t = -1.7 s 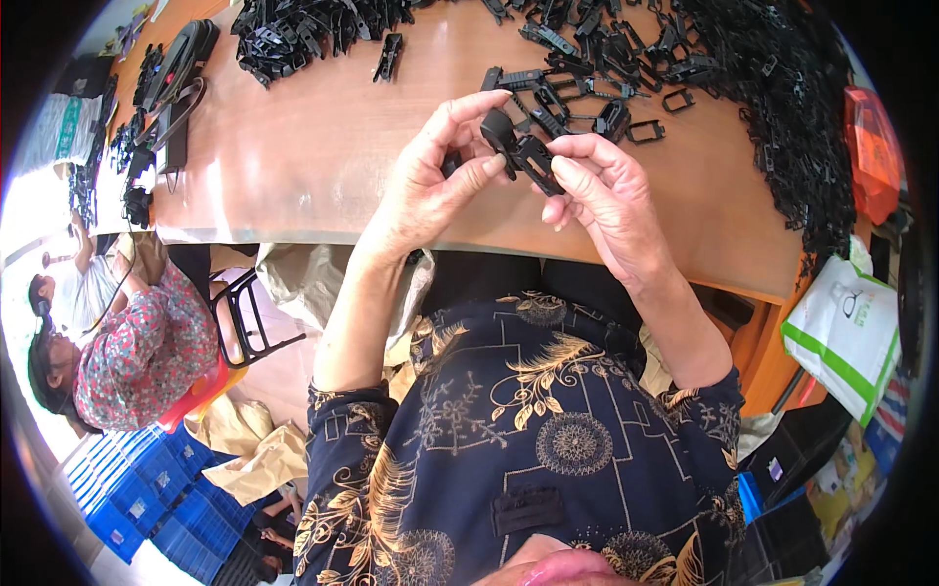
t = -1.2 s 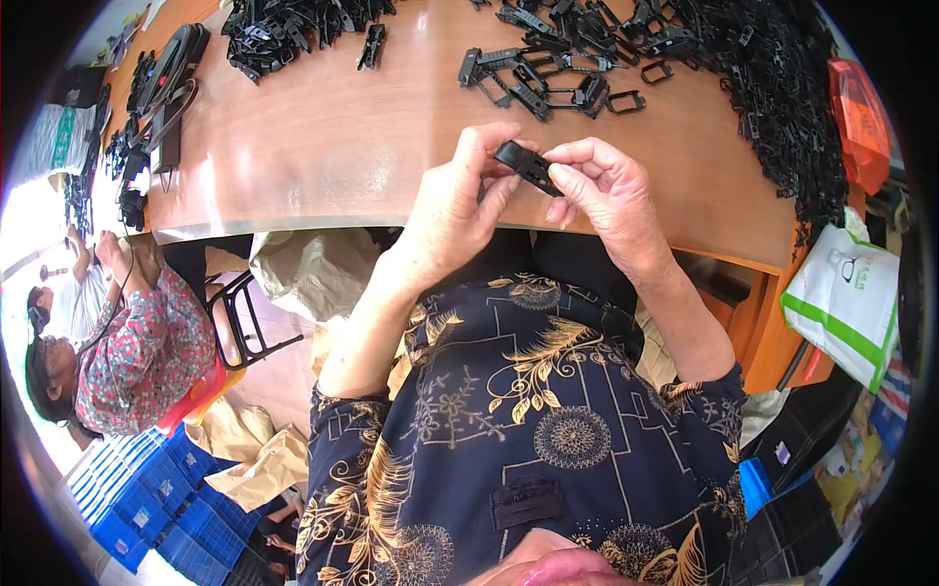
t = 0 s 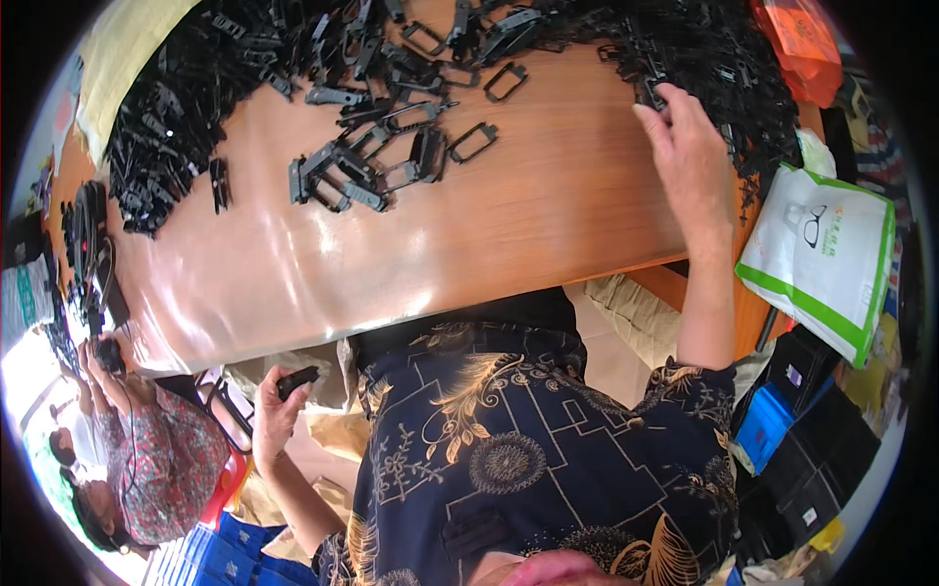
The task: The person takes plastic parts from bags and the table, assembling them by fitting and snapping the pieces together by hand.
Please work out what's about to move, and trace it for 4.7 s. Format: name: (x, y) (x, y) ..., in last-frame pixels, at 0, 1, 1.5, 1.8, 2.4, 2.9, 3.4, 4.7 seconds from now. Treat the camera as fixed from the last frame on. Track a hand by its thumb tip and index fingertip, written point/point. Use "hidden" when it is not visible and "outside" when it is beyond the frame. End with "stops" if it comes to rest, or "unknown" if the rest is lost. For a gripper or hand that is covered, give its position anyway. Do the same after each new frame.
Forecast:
black plastic buckle frame: (298, 180) (304, 169) (294, 226) (352, 247) (399, 272) (402, 264) (360, 257) (394, 293)
black plastic lever piece: (220, 185) (220, 185) (220, 185) (220, 185) (220, 185) (220, 185) (220, 185) (384, 288)
small black plastic insert: hidden (554, 84) (553, 82) (559, 98) (415, 256) (413, 252) (374, 248) hidden
left hand: (310, 387)/(305, 381) (319, 163)/(301, 164) (315, 225)/(291, 212) (368, 247)/(360, 213) (411, 282)/(403, 235) (415, 272)/(400, 235) (285, 203)/(261, 196) (414, 280)/(391, 245)
right hand: (641, 110)/(659, 96) (623, 99)/(621, 86) (565, 89)/(550, 65) (568, 106)/(553, 76) (415, 253)/(416, 249) (419, 244)/(410, 241) (395, 250)/(368, 235) (425, 280)/(415, 271)

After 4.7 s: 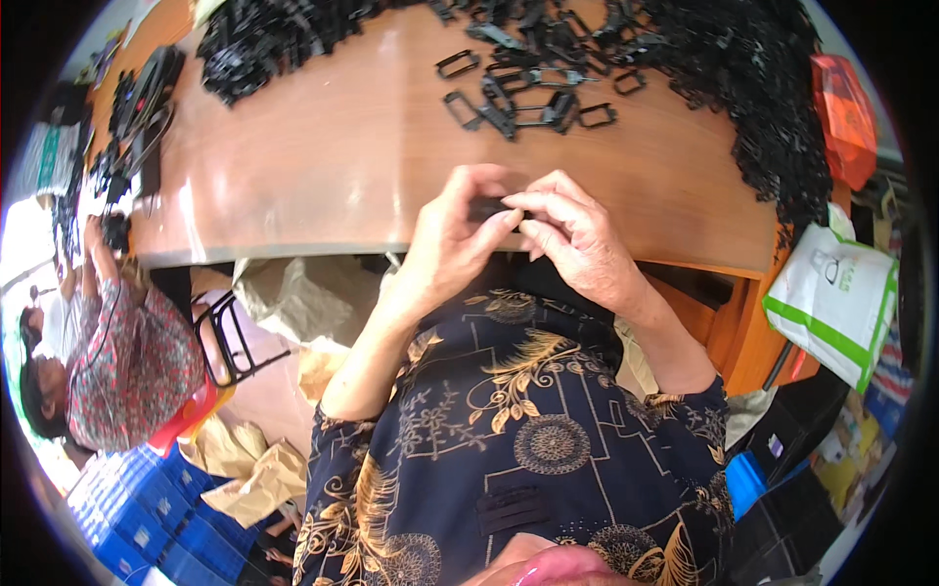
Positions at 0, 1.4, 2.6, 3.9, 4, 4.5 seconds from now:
black plastic buckle frame: (464, 110) (461, 144) (477, 177) (513, 117) (516, 119) (464, 160)
small black plastic insert: hidden (664, 147) (483, 174) hidden hidden hidden
black plastic lever piece: hidden hidden hidden (420, 54) (413, 58) (436, 158)
left hand: (513, 213)/(501, 176) (456, 151)/(461, 135) (466, 190)/(461, 165) (402, 72)/(401, 52) (401, 79)/(396, 59) (438, 175)/(442, 138)
right hand: (525, 217)/(517, 205) (664, 136)/(661, 137) (502, 166)/(500, 163) (532, 125)/(513, 108) (527, 124)/(509, 108) (481, 164)/(472, 148)

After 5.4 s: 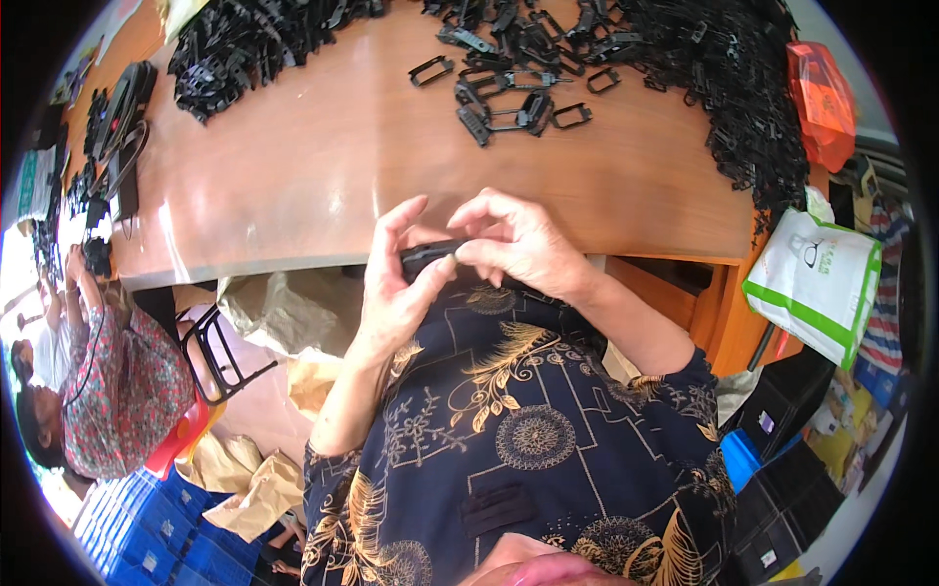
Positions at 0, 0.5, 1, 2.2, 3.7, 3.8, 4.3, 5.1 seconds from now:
black plastic buckle frame: (436, 255) (305, 311) hidden hidden hidden hidden hidden hidden
black plastic lever piece: (423, 259) (305, 311) hidden hidden hidden hidden hidden hidden
black plastic buckle frame: hidden hidden hidden (344, 345) (336, 396) stops
left hand: (455, 261)/(423, 201) (323, 297)/(314, 293) (409, 157)/(414, 127) (343, 350)/(347, 339) (337, 406)/(352, 389) stops
right hand: (461, 250)/(451, 232) (536, 201)/(539, 188) (572, 95)/(567, 82) (346, 342)/(335, 333) (336, 406)/(339, 398) stops

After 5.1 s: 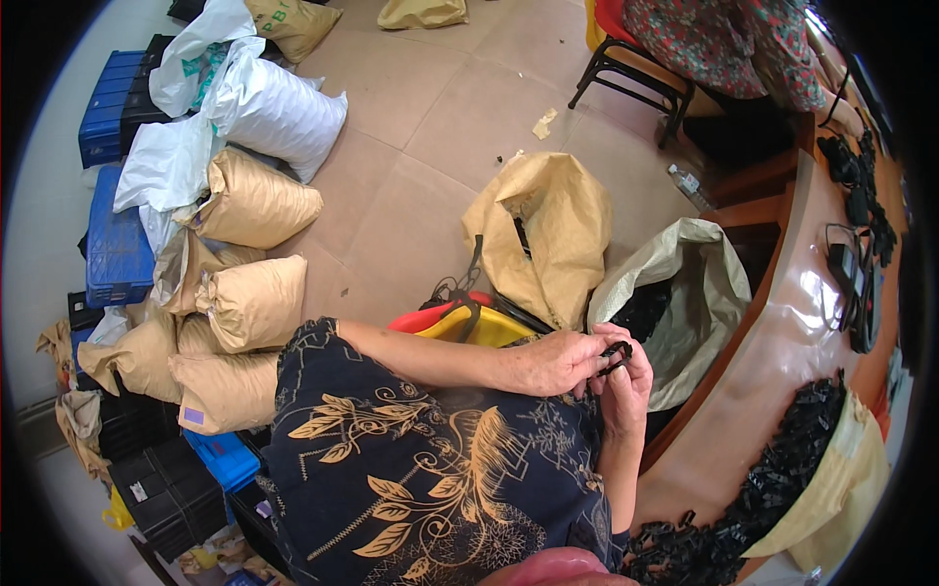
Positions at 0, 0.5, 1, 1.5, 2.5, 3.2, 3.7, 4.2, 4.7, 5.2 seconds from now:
black plastic buckle frame: (615, 357) (614, 356) (614, 366) (616, 366) (617, 373) (615, 372) (645, 385) (639, 455) (618, 507) (632, 511)
left hand: (613, 359)/(608, 369) (613, 360)/(608, 367) (608, 369)/(616, 369) (611, 369)/(610, 375) (610, 378)/(619, 382) (609, 378)/(614, 381) (597, 367)/(585, 379) (633, 449)/(647, 435) (615, 500)/(626, 498) (629, 500)/(642, 512)
right hand: (614, 368)/(604, 338) (616, 368)/(603, 335) (621, 378)/(602, 346) (626, 375)/(609, 341) (610, 376)/(605, 360) (609, 374)/(603, 362) (645, 399)/(639, 381) (633, 450)/(644, 456) (610, 509)/(618, 521) (604, 576)/(612, 582)

